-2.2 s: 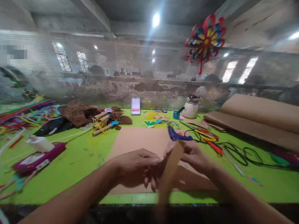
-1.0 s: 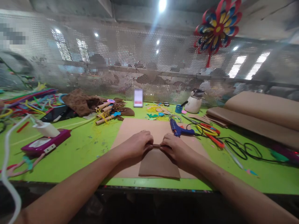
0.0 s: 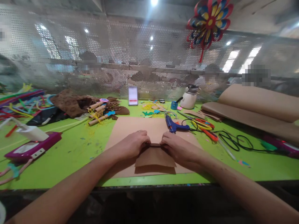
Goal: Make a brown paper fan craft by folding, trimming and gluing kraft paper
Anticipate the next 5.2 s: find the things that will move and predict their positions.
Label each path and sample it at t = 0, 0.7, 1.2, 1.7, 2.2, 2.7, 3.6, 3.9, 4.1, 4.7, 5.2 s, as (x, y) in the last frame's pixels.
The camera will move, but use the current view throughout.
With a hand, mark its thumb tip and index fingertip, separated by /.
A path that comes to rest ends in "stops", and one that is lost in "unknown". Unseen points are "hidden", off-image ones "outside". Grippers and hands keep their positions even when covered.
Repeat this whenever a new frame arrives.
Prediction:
pleated brown kraft paper piece: (155, 158) (156, 159) (151, 160) (151, 159) (154, 159) (155, 158) (154, 162) (155, 165) (153, 167) (154, 162) (161, 165)
left hand: (149, 144)/(149, 149) (148, 148)/(149, 151) (151, 141)/(145, 151) (153, 143)/(152, 150) (153, 145)/(154, 148) (154, 144)/(151, 155) (158, 147)/(157, 154) (156, 148)/(154, 154) (155, 147)/(152, 155) (144, 148)/(141, 154) (148, 151)/(144, 153)
right hand: (166, 148)/(165, 152) (167, 149)/(165, 152) (166, 157)/(158, 148) (163, 143)/(158, 141) (162, 142)/(164, 149) (162, 143)/(163, 147) (158, 146)/(159, 154) (158, 147)/(162, 157) (159, 149)/(162, 157) (164, 146)/(165, 152) (169, 144)/(159, 133)

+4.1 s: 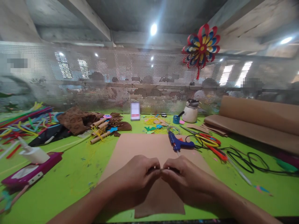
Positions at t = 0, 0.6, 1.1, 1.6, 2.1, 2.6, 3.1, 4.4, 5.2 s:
pleated brown kraft paper piece: (160, 195) (160, 188) (168, 194) (168, 193) (162, 192) (159, 188) (161, 186) (155, 186) (158, 186)
left hand: (161, 169)/(157, 180) (149, 170)/(145, 178) (154, 176)/(149, 177) (164, 178)/(167, 184) (162, 171)/(159, 172) (155, 170)/(153, 171) (152, 169)/(151, 174) (153, 162)/(147, 173) (159, 169)/(155, 179)
right hand: (165, 172)/(169, 182) (170, 168)/(172, 175) (176, 167)/(164, 153) (175, 182)/(168, 184) (160, 171)/(160, 176) (160, 171)/(159, 176) (169, 172)/(165, 175) (171, 176)/(169, 179) (166, 168)/(163, 168)

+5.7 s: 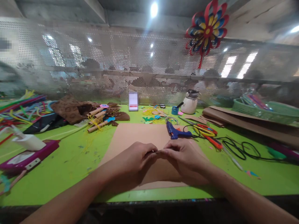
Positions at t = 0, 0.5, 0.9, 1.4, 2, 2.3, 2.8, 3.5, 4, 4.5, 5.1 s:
pleated brown kraft paper piece: (159, 167) (157, 171) (158, 166) (161, 168) (168, 174) (158, 159) (160, 173) (154, 169) (155, 168) (156, 168) (151, 166)
left hand: (160, 156)/(159, 163) (158, 157)/(158, 165) (157, 150)/(152, 160) (159, 153)/(157, 161) (157, 157)/(154, 166) (162, 166)/(167, 173) (158, 159)/(157, 157) (150, 156)/(152, 158) (148, 155)/(145, 161) (144, 159)/(144, 161) (148, 145)/(140, 158)
right hand: (163, 150)/(163, 157) (163, 154)/(162, 160) (167, 150)/(169, 156) (164, 153)/(165, 159) (171, 165)/(159, 148) (170, 156)/(164, 157) (158, 157)/(158, 161) (157, 157)/(157, 160) (162, 157)/(162, 162) (170, 161)/(169, 165) (167, 160)/(164, 162)

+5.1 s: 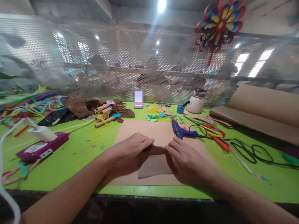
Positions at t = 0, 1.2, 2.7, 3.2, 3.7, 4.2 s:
pleated brown kraft paper piece: (155, 162) (164, 167) (166, 158) (166, 157) (168, 153) (174, 161)
left hand: (153, 142)/(145, 153) (164, 154)/(165, 159) (159, 153)/(155, 158) (156, 149)/(151, 156) (156, 145)/(150, 153) (162, 159)/(162, 165)
right hand: (172, 158)/(169, 159) (168, 150)/(168, 156) (173, 150)/(174, 154) (175, 146)/(179, 152) (183, 131)/(182, 143) (174, 172)/(163, 164)

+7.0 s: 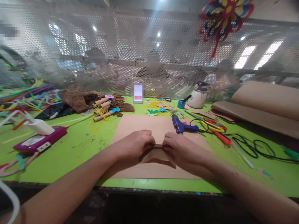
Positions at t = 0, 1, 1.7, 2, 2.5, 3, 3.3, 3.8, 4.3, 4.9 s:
pleated brown kraft paper piece: (158, 154) (159, 152) (159, 153) (158, 154) (153, 152) (158, 150) (160, 147) stops
left hand: (153, 146)/(153, 151) (151, 149)/(152, 153) (149, 150)/(153, 152) (152, 148)/(151, 152) (156, 140)/(144, 149) (158, 146)/(156, 151) (158, 144)/(159, 148) (156, 146)/(158, 148) (156, 146)/(153, 149) (154, 146)/(155, 148)
right hand: (166, 148)/(167, 152) (169, 149)/(171, 153) (170, 150)/(170, 154) (169, 149)/(170, 153) (170, 145)/(170, 150) (167, 145)/(162, 138) (168, 141)/(165, 147) (166, 143)/(164, 144) (167, 143)/(166, 147) (167, 142)/(166, 147)

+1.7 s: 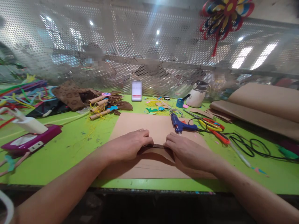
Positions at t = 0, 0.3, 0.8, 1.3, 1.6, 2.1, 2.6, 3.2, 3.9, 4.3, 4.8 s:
pleated brown kraft paper piece: (158, 152) (156, 154) (152, 152) (156, 149) (158, 146) (158, 145) (159, 147) (158, 146) (159, 145) (162, 144) (173, 165)
left hand: (147, 149)/(152, 151) (151, 147)/(149, 151) (155, 139)/(142, 148) (157, 145)/(154, 150) (157, 144)/(158, 147) (154, 145)/(156, 147) (154, 145)/(152, 148) (152, 146)/(153, 148) (152, 145)/(149, 149) (153, 142)/(148, 145) (156, 158)/(155, 159)
right hand: (169, 149)/(168, 153) (167, 149)/(169, 152) (169, 144)/(169, 150) (166, 145)/(160, 137) (167, 141)/(164, 147) (165, 143)/(163, 143) (166, 142)/(164, 146) (166, 141)/(164, 147) (166, 141)/(172, 152) (173, 131)/(181, 143) (168, 160)/(158, 156)

